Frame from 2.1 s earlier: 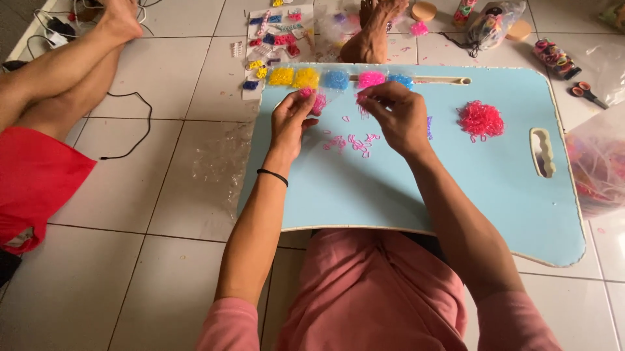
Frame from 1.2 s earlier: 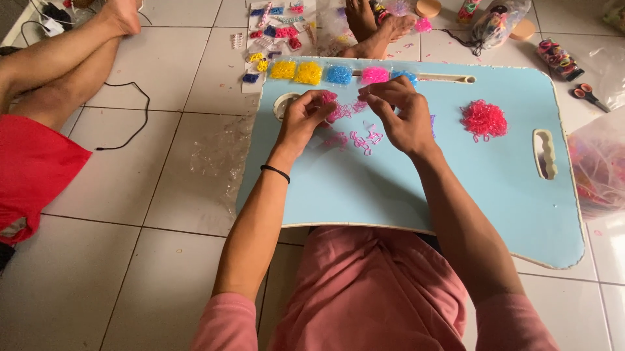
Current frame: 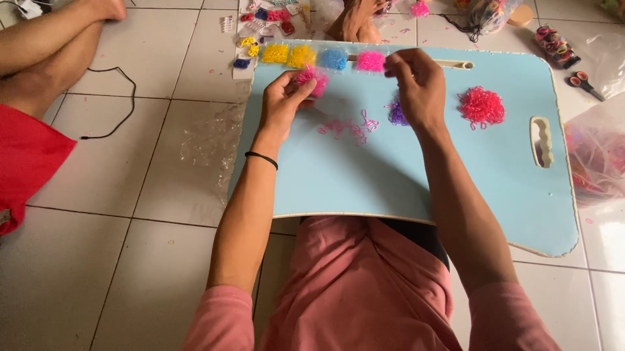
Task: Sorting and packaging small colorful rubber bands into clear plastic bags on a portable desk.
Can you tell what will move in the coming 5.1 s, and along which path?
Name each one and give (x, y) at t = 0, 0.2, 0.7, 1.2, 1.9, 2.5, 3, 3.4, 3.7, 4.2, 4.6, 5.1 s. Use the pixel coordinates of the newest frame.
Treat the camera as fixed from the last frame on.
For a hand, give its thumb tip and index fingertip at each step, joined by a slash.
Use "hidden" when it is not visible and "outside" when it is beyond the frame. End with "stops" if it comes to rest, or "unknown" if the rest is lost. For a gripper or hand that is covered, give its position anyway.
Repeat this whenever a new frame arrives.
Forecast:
clear bag of pink rubber bands: (311, 81) (306, 76) (307, 77) (308, 78) (306, 78) (305, 76) (309, 79) (308, 77) (312, 82) (328, 95) (331, 97) (334, 99)
bunch of loose pink rubber bands: (350, 127) (350, 127) (350, 127) (350, 127) (343, 129) (339, 131) (337, 133) (335, 134) (347, 144) (342, 142) stops
left hand: (312, 84)/(312, 75) (305, 79)/(305, 70) (307, 80)/(306, 73) (306, 79)/(305, 73) (305, 80)/(304, 74) (303, 78)/(303, 73) (308, 82)/(307, 74) (309, 84)/(305, 74) (315, 83)/(309, 77) (330, 105)/(326, 95) (333, 107)/(332, 96) (336, 108)/(331, 99)
right hand: (394, 61)/(388, 63) (375, 79)/(382, 94) (368, 78)/(371, 98) (366, 79)/(371, 95) (322, 145)/(315, 127) (338, 159)/(356, 116) (336, 140)/(329, 123) (353, 146)/(336, 143) (352, 131)/(349, 131) (351, 66)/(340, 67) (339, 66)/(334, 63) (348, 58)/(354, 47)

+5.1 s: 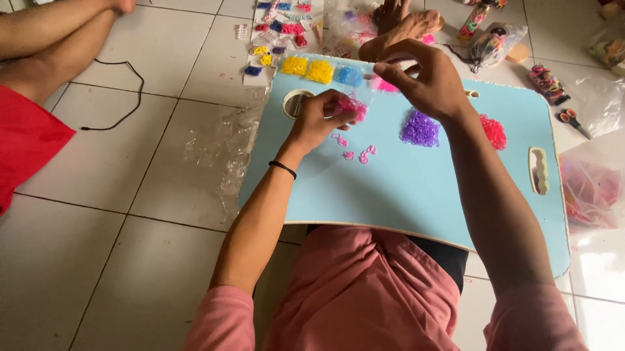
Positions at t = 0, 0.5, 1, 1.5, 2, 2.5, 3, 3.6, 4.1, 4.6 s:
clear bag of pink rubber bands: (353, 109) (355, 111) (334, 87) (324, 76) (339, 92) (358, 122) (357, 123) (360, 125) stops
left hand: (354, 117)/(349, 108) (353, 108)/(353, 107) (332, 91)/(328, 88) (323, 81)/(318, 80) (335, 99)/(334, 91) (351, 129)/(354, 119) stops
right hand: (377, 71)/(381, 63) (362, 122)/(363, 119) (376, 139)/(373, 134) (347, 174)/(347, 155) (377, 184)/(366, 174) (399, 99)/(391, 91) (387, 94)/(375, 91) (378, 106)/(375, 99) (373, 108)/(366, 87) (366, 104)/(365, 87)

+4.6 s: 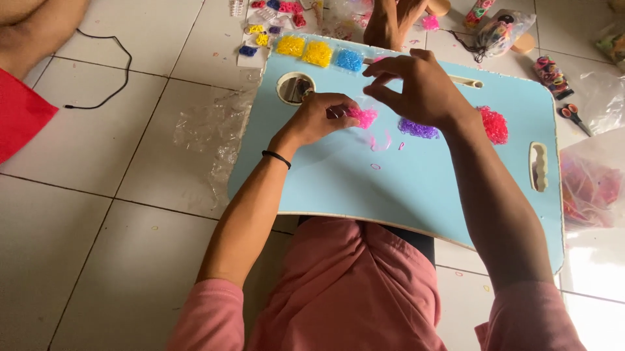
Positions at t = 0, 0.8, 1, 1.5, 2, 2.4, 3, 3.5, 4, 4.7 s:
clear bag of pink rubber bands: (363, 117) (332, 68) (330, 67) (330, 68) (335, 71) (349, 88) (372, 124) (372, 127) (360, 106) (358, 103)
left hand: (352, 124)/(355, 114) (328, 79)/(327, 67) (326, 78)/(325, 66) (326, 78)/(324, 67) (331, 83)/(328, 71) (346, 96)/(340, 85) (364, 129)/(366, 120) (366, 132)/(368, 122) (354, 113)/(356, 101) (355, 109)/(352, 98)
right hand: (370, 93)/(370, 75) (334, 149)/(340, 118) (313, 155)/(317, 124) (381, 167)/(370, 142) (369, 177)/(352, 159) (382, 181)/(375, 178) (414, 105)/(402, 100) (395, 104)/(389, 94) (409, 144)/(399, 137) (382, 218)/(370, 195)

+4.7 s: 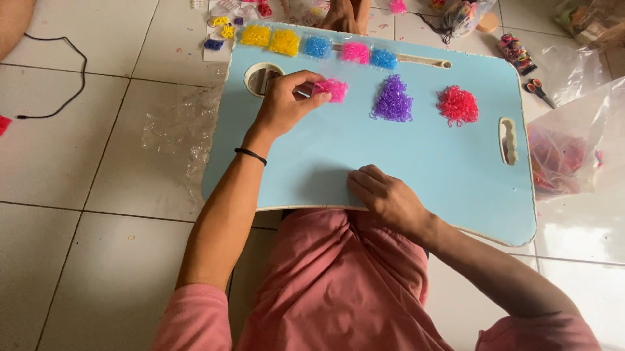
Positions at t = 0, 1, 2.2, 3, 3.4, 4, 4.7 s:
clear bag of pink rubber bands: (331, 90) (343, 111) (345, 103) (343, 103) (348, 110) stops
left hand: (329, 96)/(325, 84) (335, 119)/(338, 108) (339, 97)/(339, 95) (338, 90)/(334, 89) (337, 92)/(336, 91) (334, 94)/(344, 97) (340, 96)/(344, 98)
right hand: (365, 205)/(351, 183) (349, 80)/(349, 71) (352, 98)/(354, 89) (351, 108)/(348, 106) (361, 94)/(360, 91) (360, 102)/(358, 102) (356, 104)/(355, 101)

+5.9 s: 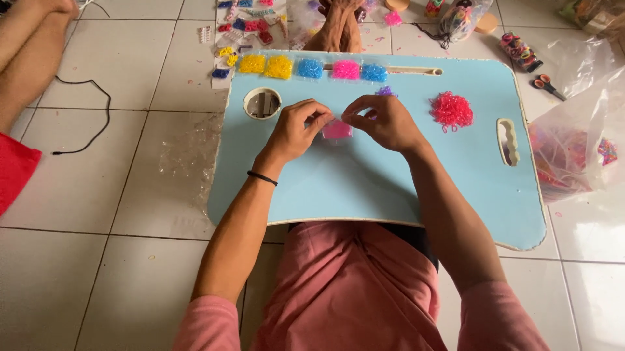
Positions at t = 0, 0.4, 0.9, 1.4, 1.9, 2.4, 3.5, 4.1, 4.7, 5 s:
clear bag of pink rubber bands: (337, 129) (340, 134) (339, 136) (339, 131) (338, 124) (337, 106) (386, 85) (411, 74) (407, 78) (406, 81)
left hand: (329, 112)/(331, 118) (332, 117)/(335, 121) (328, 115)/(330, 124) (325, 109)/(330, 115) (324, 106)/(326, 111) (349, 123)/(340, 107) (320, 107)/(322, 113) (313, 106)/(312, 110) stops
right hand: (349, 122)/(347, 116) (346, 121)/(345, 116) (350, 121)/(353, 119) (357, 117)/(356, 116) (356, 115)/(356, 114) (341, 112)/(343, 109) (401, 65)/(397, 69) (422, 62)/(429, 51) (417, 66)/(421, 53) (419, 70)/(422, 67)

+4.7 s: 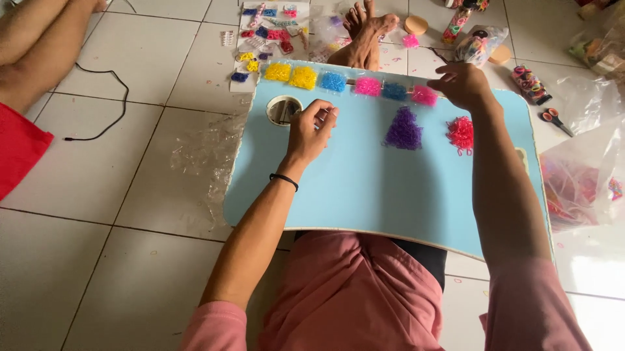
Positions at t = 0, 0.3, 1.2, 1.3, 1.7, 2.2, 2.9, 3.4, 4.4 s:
clear bag of pink rubber bands: (424, 95) (423, 97) (365, 81) (359, 80) stops
clear bag of blue rubber bands: (394, 91) (394, 91) (394, 91) (394, 91) (392, 90) (332, 66) (315, 75) (302, 66) (302, 66)
left hand: (337, 114)/(335, 115) (336, 115)/(334, 113) (335, 113)/(334, 112) (334, 112)/(333, 112) (332, 112)/(330, 111) (331, 111)/(331, 111) (328, 112)/(329, 110) (326, 112)/(326, 109) (276, 96)/(268, 81)
right hand: (435, 84)/(440, 72) (437, 88)/(439, 85) (379, 63)/(374, 63) (386, 63)/(383, 58) (405, 82)/(406, 78) (342, 50)/(343, 45) (365, 65)/(363, 60) (345, 50)/(341, 48) (286, 60)/(276, 32)

